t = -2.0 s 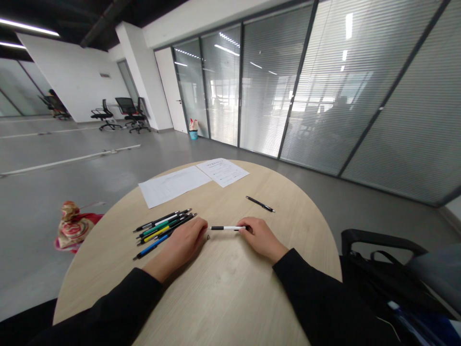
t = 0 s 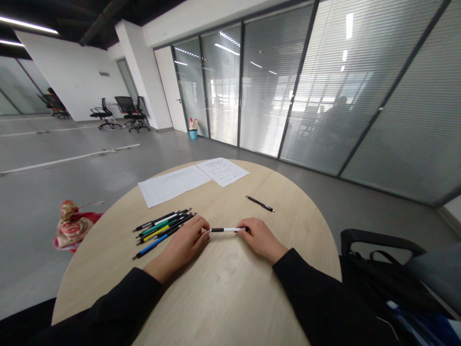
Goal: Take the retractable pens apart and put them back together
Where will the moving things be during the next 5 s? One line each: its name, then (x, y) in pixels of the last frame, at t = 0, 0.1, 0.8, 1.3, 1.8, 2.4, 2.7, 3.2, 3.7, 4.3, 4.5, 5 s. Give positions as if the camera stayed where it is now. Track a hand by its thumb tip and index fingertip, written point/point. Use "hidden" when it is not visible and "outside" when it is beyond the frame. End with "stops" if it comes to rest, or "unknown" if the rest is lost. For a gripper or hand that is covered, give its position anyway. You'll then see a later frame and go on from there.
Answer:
left hand: (208, 231)/(208, 234) (208, 231)/(208, 233) (212, 235)/(204, 241) (207, 232)/(202, 243) (203, 221)/(192, 234) (205, 219)/(196, 241) (206, 219)/(199, 242) (207, 219)/(201, 242) (209, 221)/(199, 240) (212, 230)/(206, 236) (211, 231)/(208, 235) (208, 227)/(211, 229)

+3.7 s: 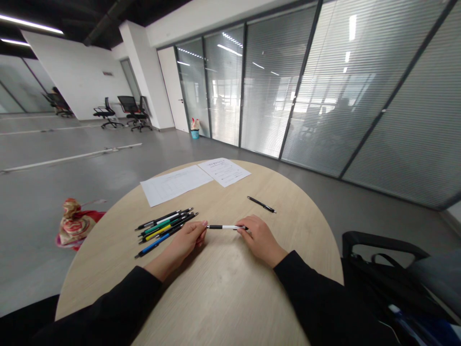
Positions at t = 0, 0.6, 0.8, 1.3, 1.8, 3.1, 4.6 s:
left hand: (211, 220)/(201, 240) (214, 229)/(208, 236) (213, 231)/(209, 235) (210, 227)/(213, 229) (204, 221)/(204, 229) (211, 225)/(206, 241) (212, 225)/(208, 242)

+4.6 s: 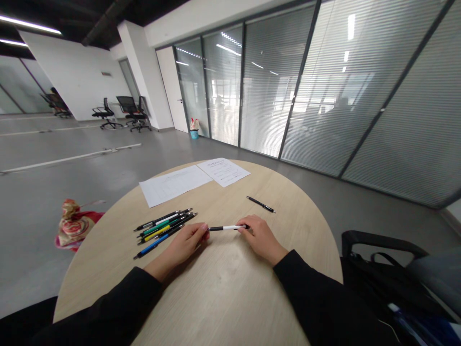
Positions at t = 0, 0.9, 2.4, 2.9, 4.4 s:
white retractable pen with black grip: (227, 228) (225, 228) (216, 239) stops
left hand: (211, 226)/(207, 243) (209, 224)/(205, 231) (220, 236)/(219, 246) (220, 236)/(219, 246) (219, 234)/(216, 239)
right hand: (239, 229)/(236, 229) (236, 235)/(230, 230) (218, 267)/(214, 266) stops

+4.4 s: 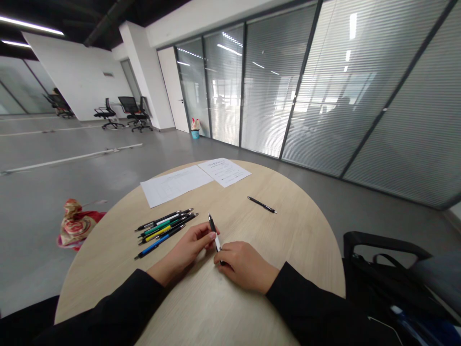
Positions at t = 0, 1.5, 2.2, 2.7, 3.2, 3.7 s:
white retractable pen with black grip: (217, 240) (260, 209) stops
right hand: (220, 268)/(216, 268) (269, 213)/(269, 215) (272, 213)/(271, 215) stops

